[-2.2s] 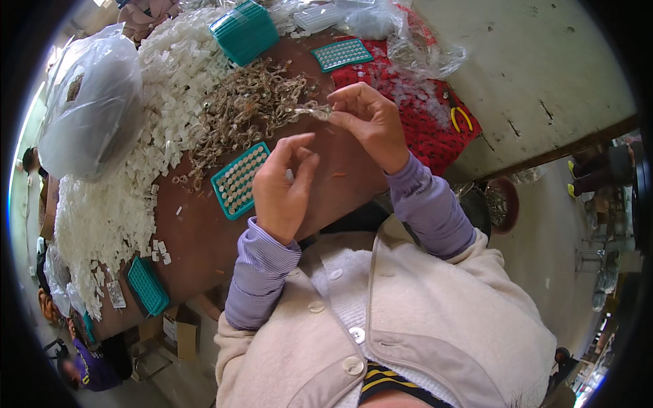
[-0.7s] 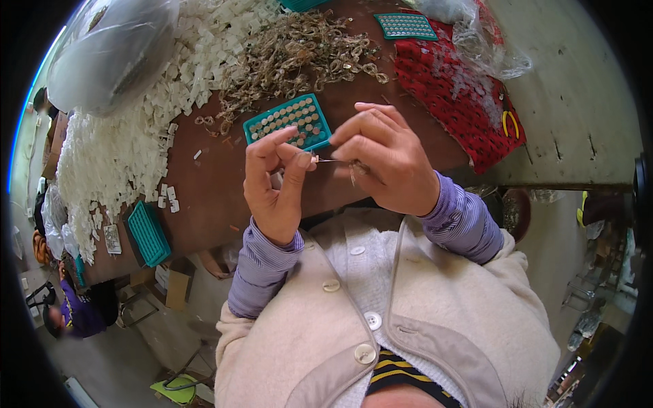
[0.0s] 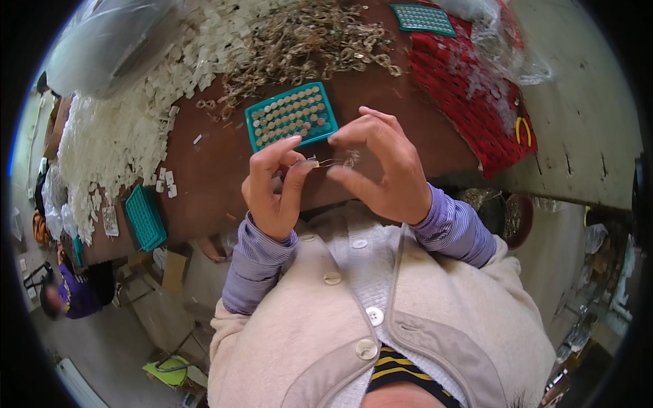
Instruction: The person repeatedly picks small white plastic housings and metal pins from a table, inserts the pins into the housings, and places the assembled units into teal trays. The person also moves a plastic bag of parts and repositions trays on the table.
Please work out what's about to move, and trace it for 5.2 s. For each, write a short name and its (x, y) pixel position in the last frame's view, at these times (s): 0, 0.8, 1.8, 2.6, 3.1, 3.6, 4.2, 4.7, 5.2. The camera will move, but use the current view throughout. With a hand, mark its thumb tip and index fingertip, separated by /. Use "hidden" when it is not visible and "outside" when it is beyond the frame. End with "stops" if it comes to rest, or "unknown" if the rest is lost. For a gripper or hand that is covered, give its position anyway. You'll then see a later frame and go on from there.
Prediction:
small white plastic battery housing: (278, 185) (229, 152) (292, 159) (277, 142) (284, 140) (321, 146) (279, 147) (322, 158) (315, 170)
coiled LED wire string: (349, 159) (264, 190) (324, 205) (295, 175) (298, 175) (299, 176) (301, 177) (311, 187) (322, 198)
silver button cell battery: hidden hidden hidden hidden (309, 127) (315, 156) (280, 157) hidden hidden
left hand: (307, 161)/(294, 137) (225, 171)/(214, 160) (299, 178)/(289, 161) (275, 158)/(282, 149) (278, 157)/(284, 142) (326, 170)/(317, 141) (279, 164)/(285, 152) (330, 178)/(326, 158) (309, 179)/(318, 164)
right hand: (338, 165)/(344, 149) (282, 187)/(280, 184) (319, 180)/(319, 177) (326, 127)/(325, 117) (324, 125)/(321, 125) (334, 158)/(333, 151) (313, 129)/(311, 123) (332, 168)/(331, 156) (329, 159)/(329, 150)

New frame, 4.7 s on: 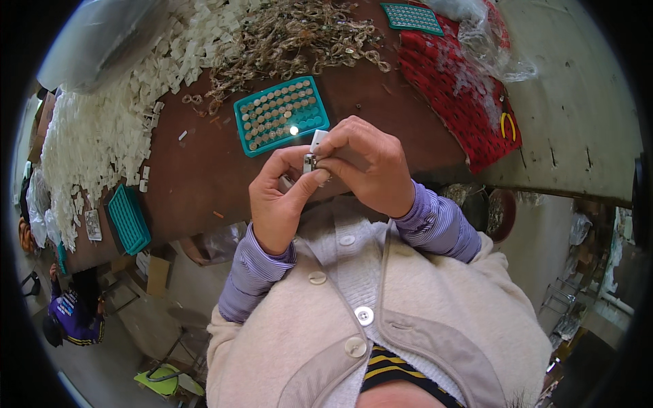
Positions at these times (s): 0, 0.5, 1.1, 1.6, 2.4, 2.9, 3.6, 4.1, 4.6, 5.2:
small white plastic battery housing: (314, 151) (307, 163) (389, 133) (385, 124) (404, 136) (416, 139) (383, 155) (298, 142) (303, 112) hidden
coiled LED wire string: (302, 182) (314, 192) (366, 163) (393, 133) (411, 147) (406, 171) (375, 193) (315, 191) (377, 203) (400, 211)
coiled LED wire string: hidden hidden hidden hidden hidden hidden hidden hidden (359, 105) (406, 115)
left hand: (322, 171)/(317, 151) (301, 173)/(309, 157) (377, 129)/(382, 133) (378, 126)/(385, 116) (400, 134)/(408, 125) (405, 131)/(411, 131) (366, 147)/(369, 154) (280, 107)/(306, 118) (335, 101)/(338, 94) (373, 215)/(377, 195)
right hand: (324, 161)/(324, 148) (321, 152)/(322, 142) (398, 145)/(408, 139) (460, 98)/(464, 99) (465, 101)/(472, 105) (438, 143)/(448, 145) (393, 164)/(404, 165) (363, 45)/(372, 44) (377, 120)/(385, 112) (412, 123)/(418, 120)

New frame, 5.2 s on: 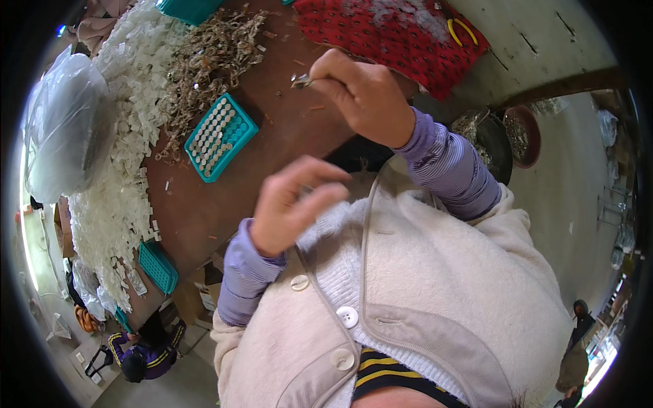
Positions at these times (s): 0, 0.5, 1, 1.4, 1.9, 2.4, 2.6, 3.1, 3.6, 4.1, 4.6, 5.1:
small white plastic battery housing: hidden hidden hidden hidden hidden (212, 208) (217, 209) hidden hidden hidden (235, 194) (231, 197)
coiled LED wire string: (361, 175) (389, 173) (328, 182) (279, 190) (227, 200) (237, 205) (245, 207) (264, 213) (250, 217) (254, 213) (264, 203) (261, 208)
coiled LED wire string: (303, 82) (378, 73) (335, 90) (331, 98) (227, 173) (238, 181) (274, 199) (252, 193) (233, 189) (239, 185) (258, 181) (255, 185)
small white plastic battery housing: hidden hidden hidden (163, 231) (189, 165) (214, 167) (225, 175) (226, 167) (211, 174) (215, 166) (235, 150) (227, 158)
silver button cell battery: hidden hidden hidden hidden hidden hidden hidden hidden (230, 146) (229, 153) (228, 160) (236, 164)
left hand: (331, 190)/(331, 168) (369, 178)/(371, 169) (169, 158)/(166, 149) (163, 240)/(159, 241) (186, 179)/(187, 170) (229, 180)/(214, 174) (240, 188)/(226, 182) (229, 173)/(234, 171) (216, 186)/(218, 177) (214, 182)/(218, 167) (249, 167)/(239, 152) (244, 174)/(237, 159)
right hand: (314, 84)/(317, 78) (376, 61)/(375, 56) (341, 83)/(338, 77) (327, 91)/(317, 87) (219, 160)/(220, 161) (234, 173)/(238, 174) (247, 185)/(245, 183) (254, 164)/(254, 160) (237, 150)/(233, 138) (236, 142)/(228, 141) (243, 154)/(235, 152) (238, 160)/(228, 157)

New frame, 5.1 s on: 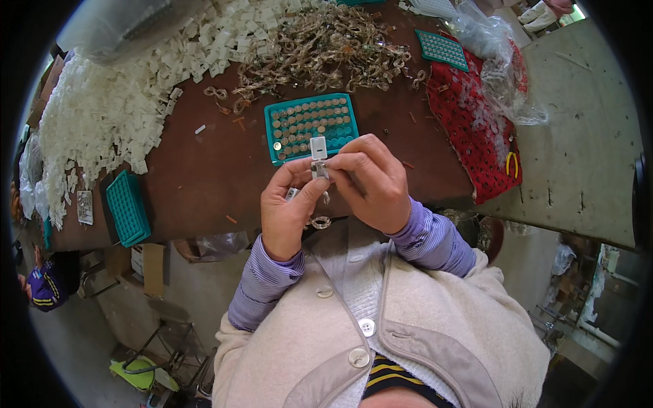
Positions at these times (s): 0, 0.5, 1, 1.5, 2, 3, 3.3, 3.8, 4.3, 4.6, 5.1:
small white plastic battery housing: (292, 194) (291, 197) (286, 195) (270, 194) (285, 191) (298, 200) (320, 194) (326, 190) (339, 190) (329, 188) (363, 174)
coiled LED wire string: (320, 222) (317, 224) (311, 220) (302, 215) (313, 218) (321, 224) (342, 220) (346, 218) (359, 222) (349, 215) (380, 218)
coiled LED wire string: (326, 198) (322, 209) (318, 206) (300, 197) (320, 196) (333, 206) (350, 208) (358, 211) (366, 214) (355, 197) (400, 186)
small white plastic battery housing: (319, 157) (318, 161) (315, 161) (295, 158) (308, 153) (329, 162) (356, 163) (365, 164) (376, 163) (362, 163) (401, 161)
left hand: (323, 182)/(318, 161) (322, 188)/(320, 169) (320, 185)/(316, 168) (295, 174)/(297, 163) (311, 172)/(308, 160) (334, 185)/(328, 167) (355, 183)/(352, 168) (359, 182)/(361, 170) (374, 183)/(370, 171) (359, 174)/(362, 165) (396, 171)/(394, 155)
right hand: (334, 169)/(337, 163) (325, 175)/(320, 166) (325, 170)/(326, 153) (332, 142)/(326, 132) (341, 145)/(339, 135) (334, 177)/(338, 165) (373, 176)/(371, 168) (386, 174)/(387, 162) (390, 187)/(386, 169) (394, 168)/(398, 144) (414, 180)/(427, 168)

